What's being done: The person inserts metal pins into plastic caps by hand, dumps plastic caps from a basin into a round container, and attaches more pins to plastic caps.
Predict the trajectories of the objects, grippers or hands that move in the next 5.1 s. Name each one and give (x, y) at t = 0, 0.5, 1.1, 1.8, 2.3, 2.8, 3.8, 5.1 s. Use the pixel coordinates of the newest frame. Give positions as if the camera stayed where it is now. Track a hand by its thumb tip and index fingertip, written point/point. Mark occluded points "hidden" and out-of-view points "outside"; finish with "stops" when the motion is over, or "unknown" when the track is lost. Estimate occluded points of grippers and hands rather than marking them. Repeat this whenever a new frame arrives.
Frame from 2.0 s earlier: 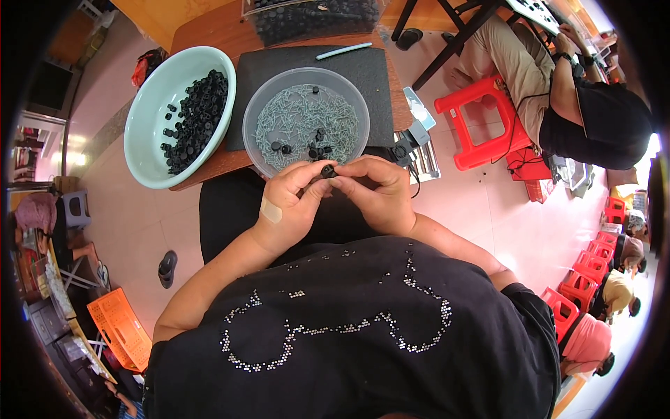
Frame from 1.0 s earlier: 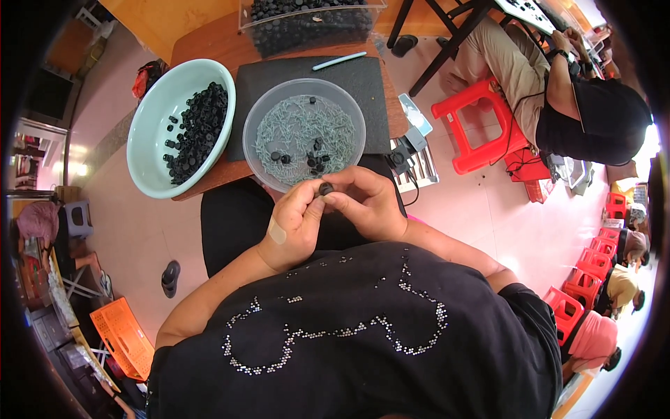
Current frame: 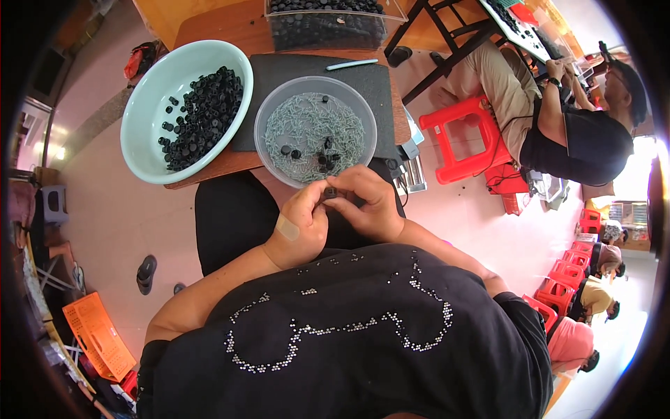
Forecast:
black plastic cap assembly: (330, 193) (324, 192) (314, 169) hidden hidden hidden hidden hidden
black plastic cap: (295, 154) (295, 154) (295, 154) (295, 154) (295, 154) (292, 171) (284, 175) (281, 173)
left hand: (324, 204)/(339, 184) (317, 205)/(332, 181) (285, 194)/(293, 168) (287, 195)/(298, 175) (284, 188)/(295, 173) (287, 175)/(297, 173) (282, 175)/(290, 166) (277, 171)/(287, 163)
right hand: (335, 199)/(335, 180) (331, 198)/(331, 181) (322, 177)/(322, 158) (338, 26)/(343, 22) (306, 147)/(304, 140) (300, 176)/(300, 162) (327, 127)/(325, 126) (325, 121)/(326, 121)

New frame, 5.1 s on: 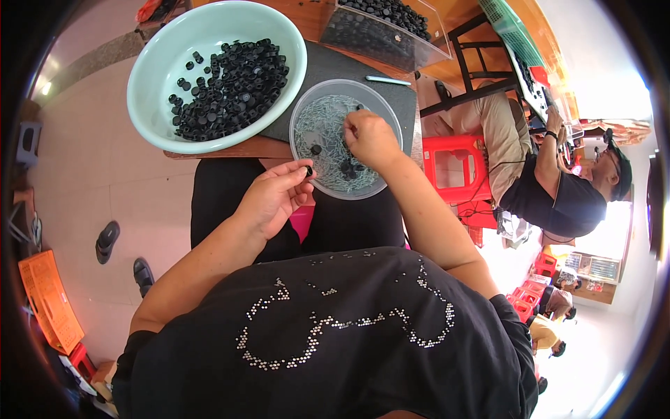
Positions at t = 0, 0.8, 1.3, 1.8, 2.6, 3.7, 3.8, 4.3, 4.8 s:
black plastic cap: (309, 171) (305, 167) (305, 167) (306, 173) hidden (321, 182) (322, 182) (323, 186) (323, 179)
small metal pin: hidden (345, 136) (347, 149) hidden hidden (326, 183) (325, 183) (323, 189) (326, 179)
left hand: (304, 167)/(313, 161) (300, 162)/(313, 162) (300, 160)/(316, 157) (301, 163)/(312, 163) (318, 172)/(326, 174) (317, 173)/(323, 174) stops
right hand: (353, 127)/(354, 127) (351, 136)/(353, 136) (354, 148)/(352, 146) (376, 162)/(372, 157) (341, 170)/(340, 159) (335, 183)/(333, 179) (336, 182)/(334, 178) (337, 187)/(333, 180) (335, 181)/(335, 177)

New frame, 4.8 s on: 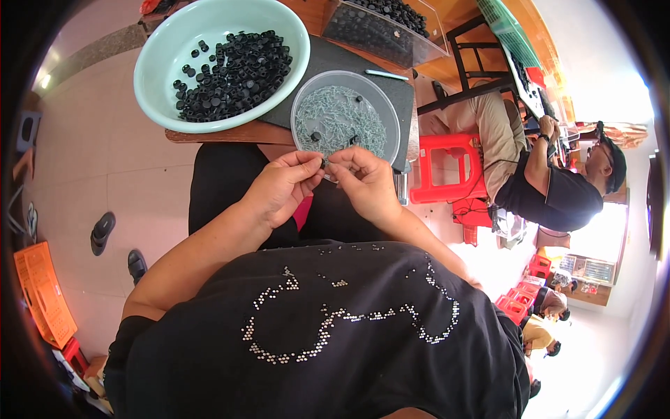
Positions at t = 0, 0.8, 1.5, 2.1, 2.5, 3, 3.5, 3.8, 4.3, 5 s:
black plastic cap: (322, 163) (319, 161) (321, 162) (323, 163) (326, 166) (327, 165) (332, 165) stops
left hand: (318, 157)/(321, 156) (315, 159)/(323, 153) (316, 162)/(325, 158) (320, 158)/(328, 154) (322, 160)/(328, 157) (320, 159)/(330, 156) (325, 160)/(334, 149) (327, 164)/(337, 154) stops
right hand: (334, 165)/(335, 161) (338, 167)/(336, 155) (336, 169)/(338, 159) (341, 171)/(344, 163) (342, 174)/(343, 164) (339, 173)/(340, 161) (345, 175)/(343, 160) stops

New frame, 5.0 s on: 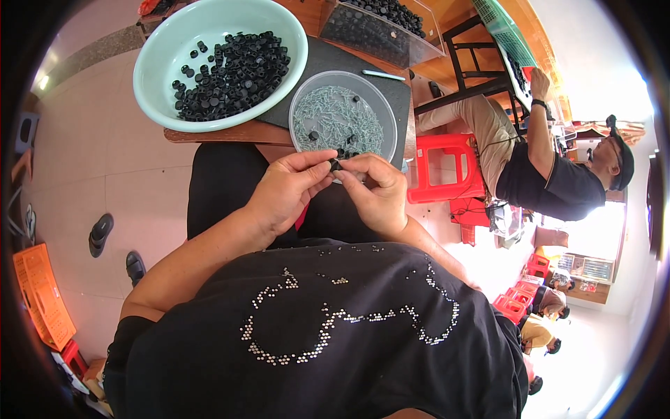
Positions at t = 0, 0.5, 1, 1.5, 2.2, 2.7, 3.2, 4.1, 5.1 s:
black plastic cap: (334, 164) (335, 167) (326, 172) (324, 175) (347, 158) hidden hidden hidden hidden
black plastic cap: (338, 168) (340, 168) (328, 172) (325, 175) (348, 157) hidden hidden hidden hidden
black plastic cap: (313, 135) (313, 135) (313, 135) (313, 135) (313, 135) (313, 135) (313, 137) hidden (314, 163)
left hand: (328, 161)/(338, 154) (334, 172)/(343, 158) (328, 174)/(336, 161) (320, 177)/(329, 161) (316, 165)/(323, 140) (311, 165)/(319, 144) (298, 160)/(308, 151) (312, 159)/(314, 151) (312, 161)/(319, 156)
right hand: (345, 172)/(346, 162) (342, 174)/(347, 161) (334, 176)/(332, 170) (327, 180)/(331, 173) (346, 166)/(355, 151) (384, 63)/(381, 63) (322, 142)/(318, 128) (329, 122)/(329, 119) (370, 137)/(368, 132)

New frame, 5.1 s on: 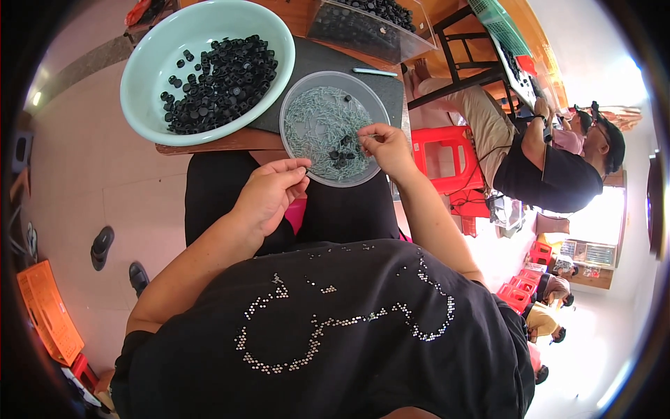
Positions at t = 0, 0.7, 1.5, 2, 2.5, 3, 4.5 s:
black plastic cap: (350, 156) (348, 154) hidden hidden hidden hidden (321, 172)
small metal pin: (362, 139) (346, 146) (317, 157) (314, 161) (315, 166) (315, 167) (315, 172)
right hand: (363, 137)/(362, 132) (357, 152)/(359, 151) (329, 156)/(330, 150) (325, 167)/(324, 160) (327, 164)/(326, 159) (325, 166)/(323, 160) (326, 178)/(323, 165)

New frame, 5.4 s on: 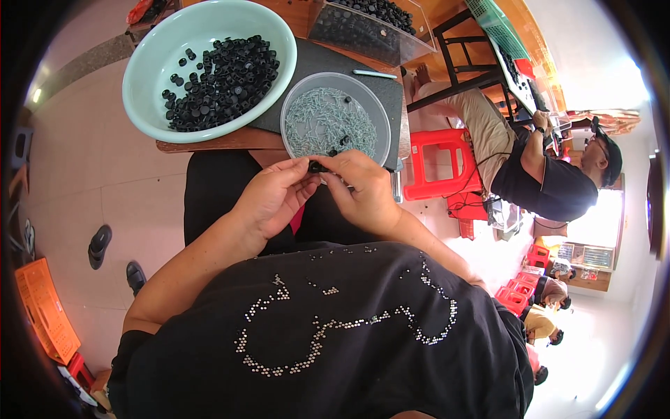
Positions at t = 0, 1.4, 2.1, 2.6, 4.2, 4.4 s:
black plastic cap: (314, 166) (323, 165) (324, 163) (329, 167) (324, 175) (325, 175)
left hand: (306, 156)/(323, 157) (317, 162)/(328, 156) (318, 162)/(327, 151) (327, 171)/(335, 156) (320, 186)/(329, 156) (321, 185)/(326, 147)
right hand: (332, 173)/(324, 157) (335, 174)/(336, 160) (334, 172)/(336, 160) (337, 173)/(341, 167) (326, 180)/(331, 169) (326, 179)/(332, 170)

